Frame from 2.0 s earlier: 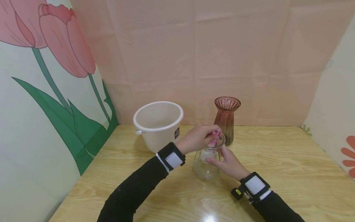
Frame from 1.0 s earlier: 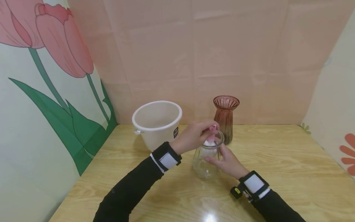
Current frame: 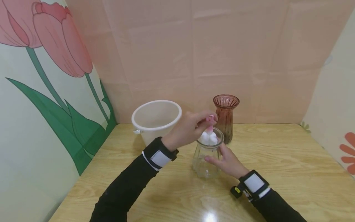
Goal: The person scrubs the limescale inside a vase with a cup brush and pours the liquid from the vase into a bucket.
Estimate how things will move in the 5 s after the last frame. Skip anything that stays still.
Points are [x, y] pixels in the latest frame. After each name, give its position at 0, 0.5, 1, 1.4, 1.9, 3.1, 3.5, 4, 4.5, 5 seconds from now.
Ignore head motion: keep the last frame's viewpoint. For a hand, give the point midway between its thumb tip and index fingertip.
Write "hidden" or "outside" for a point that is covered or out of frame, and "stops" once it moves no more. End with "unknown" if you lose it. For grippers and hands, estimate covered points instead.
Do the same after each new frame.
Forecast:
pink-handled cup brush with white sponge head: [209, 131] [209, 133] [209, 140] [209, 146] [209, 147] [209, 150] [210, 148] [209, 138] [207, 130] [209, 135]
left hand: [224, 123] [223, 124] [224, 133] [225, 141] [224, 140] [225, 136] [225, 133] [222, 123] [218, 115] [220, 121]

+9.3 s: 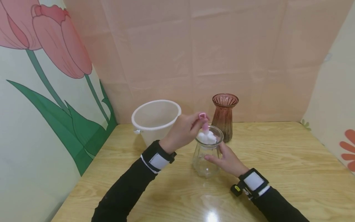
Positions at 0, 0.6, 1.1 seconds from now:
pink-handled cup brush with white sponge head: [206, 129] [204, 129] [201, 124]
left hand: [216, 120] [214, 119] [209, 113]

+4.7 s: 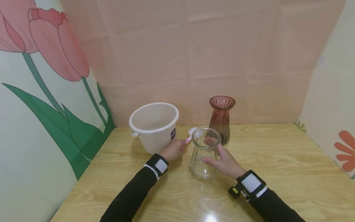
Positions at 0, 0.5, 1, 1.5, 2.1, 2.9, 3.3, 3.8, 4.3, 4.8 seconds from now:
clear glass vase: [205, 154] [205, 154] [205, 154] [205, 154] [205, 154] [205, 154] [205, 155] [205, 155] [204, 155] [204, 145]
left hand: [195, 148] [196, 153] [196, 153] [194, 147] [154, 118] [141, 116] stops

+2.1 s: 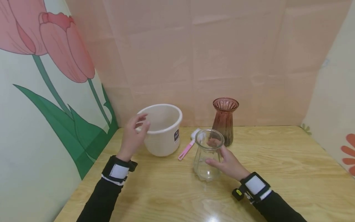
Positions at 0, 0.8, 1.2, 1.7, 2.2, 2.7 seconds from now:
clear glass vase: [209, 155] [208, 156] [208, 156] [208, 156] [208, 156] [207, 147]
left hand: [158, 119] [145, 117] stops

